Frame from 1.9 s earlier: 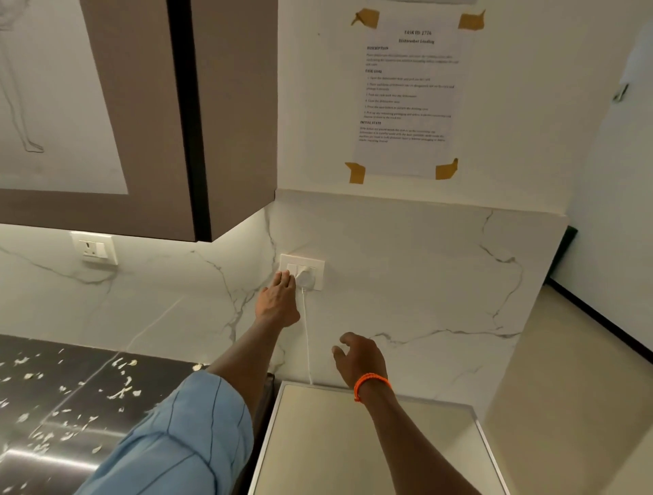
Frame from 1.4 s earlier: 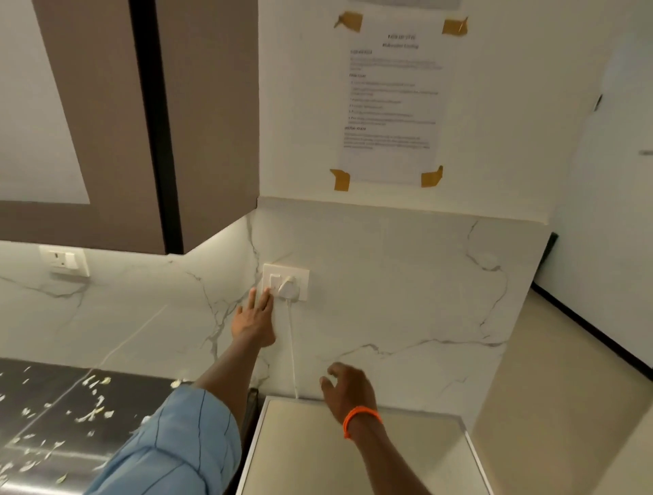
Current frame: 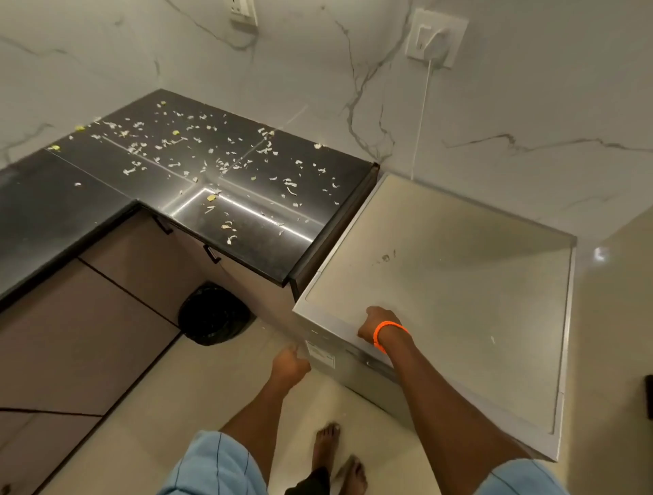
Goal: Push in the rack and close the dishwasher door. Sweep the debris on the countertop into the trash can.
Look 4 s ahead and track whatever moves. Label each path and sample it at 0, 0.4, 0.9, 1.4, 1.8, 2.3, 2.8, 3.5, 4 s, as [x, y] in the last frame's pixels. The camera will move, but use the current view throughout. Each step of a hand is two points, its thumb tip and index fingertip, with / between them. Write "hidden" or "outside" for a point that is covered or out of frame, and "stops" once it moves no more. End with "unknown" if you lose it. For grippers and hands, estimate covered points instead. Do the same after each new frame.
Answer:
white and yellow peel scraps: [209, 153] [209, 153] [209, 153] [209, 153] [209, 153] [209, 153] [209, 153] [209, 153] [179, 137]
left hand: [309, 368]/[300, 354] [323, 356]/[326, 338] [318, 344]/[308, 330] [298, 339]/[304, 339] [276, 322]/[273, 310] [248, 297]/[242, 292] [223, 259]/[215, 247] [237, 232]/[235, 211] [244, 231]/[255, 215]
right hand: [363, 331]/[369, 315] [360, 340]/[369, 313] [358, 339]/[369, 315] [358, 336]/[367, 319] [335, 319]/[347, 303] [293, 300]/[302, 285] [267, 264]/[288, 248] [257, 215]/[284, 204] [280, 198]/[300, 193]

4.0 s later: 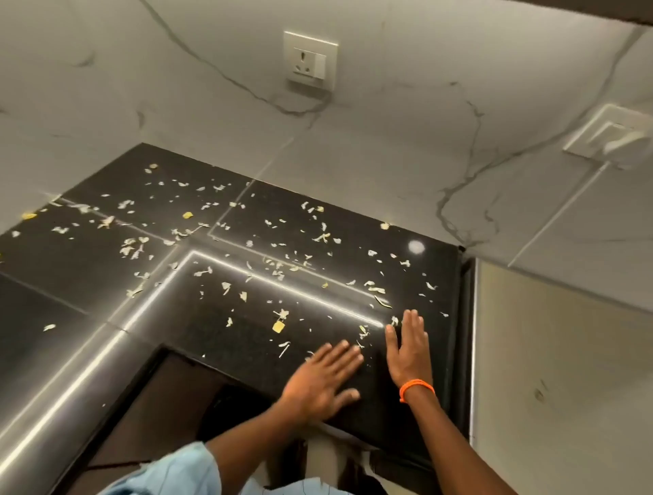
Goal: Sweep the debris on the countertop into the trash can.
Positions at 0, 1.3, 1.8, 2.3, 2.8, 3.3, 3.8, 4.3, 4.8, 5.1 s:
left hand: [357, 390]/[358, 355] [319, 295]/[303, 272] [385, 370]/[393, 340] [337, 307]/[325, 276] [342, 301]/[327, 270] [343, 303]/[328, 269] [343, 303]/[329, 268] [345, 303]/[329, 266] [342, 300]/[327, 269] [323, 357]/[317, 321]
right hand: [391, 329]/[409, 313] [394, 326]/[411, 319] [423, 310]/[436, 304] [374, 290]/[388, 280] [384, 278]/[400, 268] [376, 261]/[386, 252] [371, 255]/[389, 224] [363, 241]/[374, 234] [377, 288]/[391, 280] [347, 277]/[364, 270]

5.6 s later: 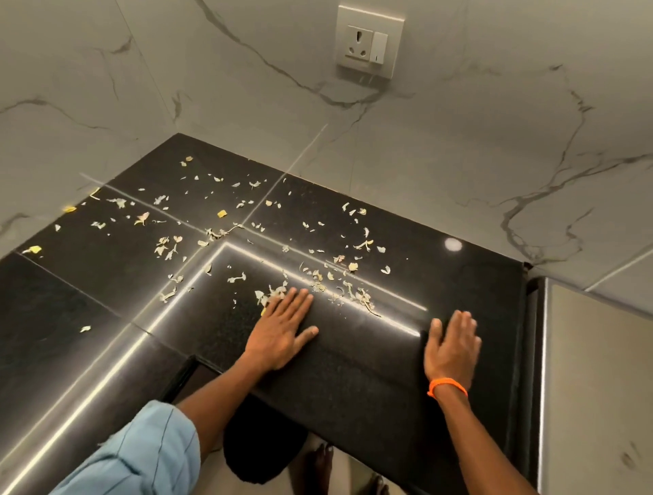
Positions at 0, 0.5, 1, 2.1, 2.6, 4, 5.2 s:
white and yellow peel scraps: [265, 260] [258, 257] [260, 250] [251, 250] [241, 245] [219, 247] [232, 239]
left hand: [315, 326]/[308, 295] [309, 365]/[305, 326] [290, 305]/[278, 272] [281, 288]/[266, 254] [275, 286]/[264, 254] [229, 322]/[236, 296] [279, 275]/[272, 249]
right hand: [441, 323]/[460, 318] [326, 303]/[338, 281] [387, 274]/[418, 265] [332, 209]/[357, 200] [314, 240]/[322, 232] [311, 288]/[337, 283] [360, 262]/[394, 259]

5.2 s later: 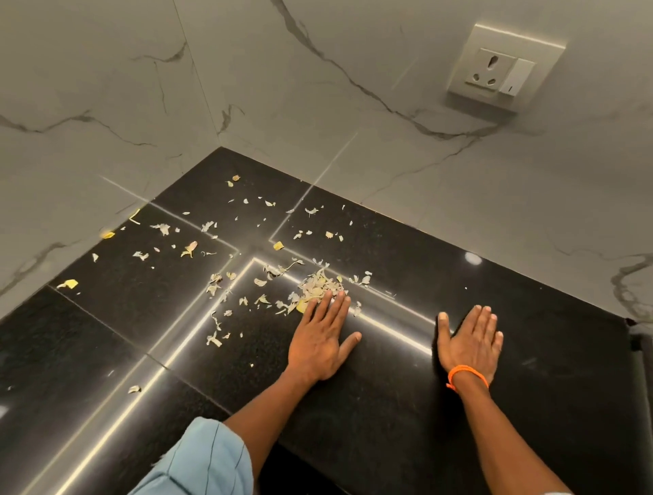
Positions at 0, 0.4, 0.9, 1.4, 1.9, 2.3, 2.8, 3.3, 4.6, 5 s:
white and yellow peel scraps: [296, 281] [284, 276] [274, 277] [259, 275] [253, 281] [249, 282] [250, 287] [248, 289] [266, 271] [269, 271]
left hand: [358, 332]/[345, 297] [352, 317]/[329, 280] [250, 349]/[228, 314] [220, 340]/[179, 322] [204, 382]/[170, 343] [214, 406]/[184, 367] [124, 364]/[93, 344] [69, 445]/[30, 429] [133, 239]/[103, 233] [160, 249]/[144, 226]
right hand: [447, 316]/[482, 311] [400, 273]/[424, 259] [313, 305]/[339, 281] [277, 308]/[307, 282] [282, 328]/[327, 313] [256, 339]/[290, 306] outside [207, 358]/[215, 321] [253, 319]/[280, 288] [254, 320]/[281, 288]

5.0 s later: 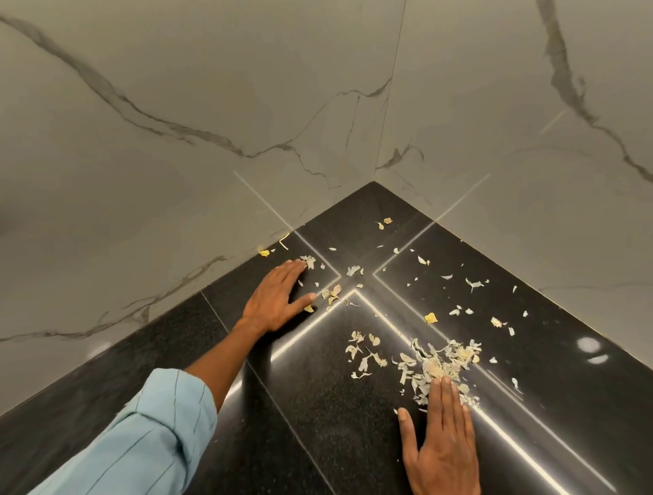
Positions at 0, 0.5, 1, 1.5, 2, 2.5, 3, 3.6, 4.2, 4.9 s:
white and yellow peel scraps: [423, 352] [425, 352] [424, 353] [424, 358] [442, 364] [440, 377] [438, 376] [431, 372] [424, 364] [431, 378]
left hand: [312, 291]/[298, 258] [309, 255]/[284, 236] [345, 267]/[325, 241] [331, 285]/[322, 279] [433, 375]/[411, 327] [428, 357]/[393, 316] [432, 350]/[396, 309] [420, 303]/[387, 273] [422, 229]/[402, 208] [446, 313]/[434, 288]
right hand: [402, 415]/[437, 381] [401, 414]/[436, 382] [402, 413]/[436, 383] [406, 412]/[443, 381] [412, 414]/[445, 385] [512, 395]/[557, 395] [508, 348]/[527, 332] [461, 319]/[474, 291] [454, 267]/[467, 245] [433, 318]/[435, 289]

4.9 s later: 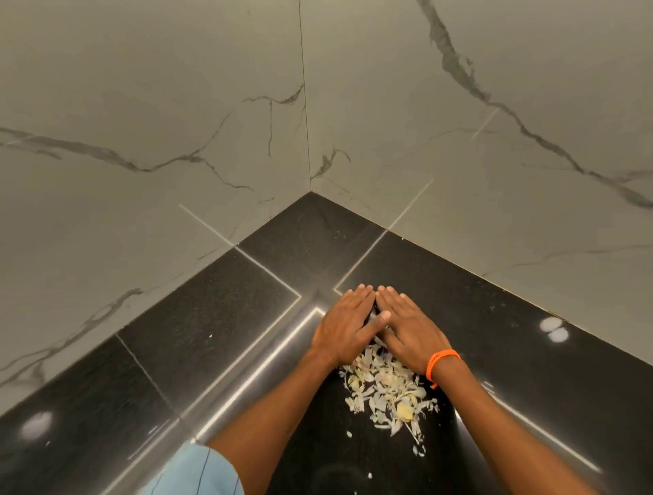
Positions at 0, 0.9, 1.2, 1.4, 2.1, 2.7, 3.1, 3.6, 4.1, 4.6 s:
white and yellow peel scraps: [388, 388] [367, 400] [376, 410] [375, 413] [372, 414] [372, 414] [371, 415] [375, 432] [375, 424] [370, 420]
left hand: [388, 313]/[377, 288] [308, 362]/[284, 325] [376, 409]/[360, 364] [335, 396]/[312, 357] [352, 321]/[330, 295] [353, 317]/[332, 292] [356, 329]/[343, 307] outside/[353, 384] [360, 487]/[359, 369] [369, 454]/[367, 429]
right hand: [378, 321]/[378, 290] [400, 393]/[425, 362] [379, 408]/[385, 372] [430, 424]/[450, 390] [392, 301]/[416, 277] [369, 262]/[393, 238] [373, 337]/[373, 315] [411, 490]/[430, 399] outside/[405, 406] [366, 461]/[378, 424]

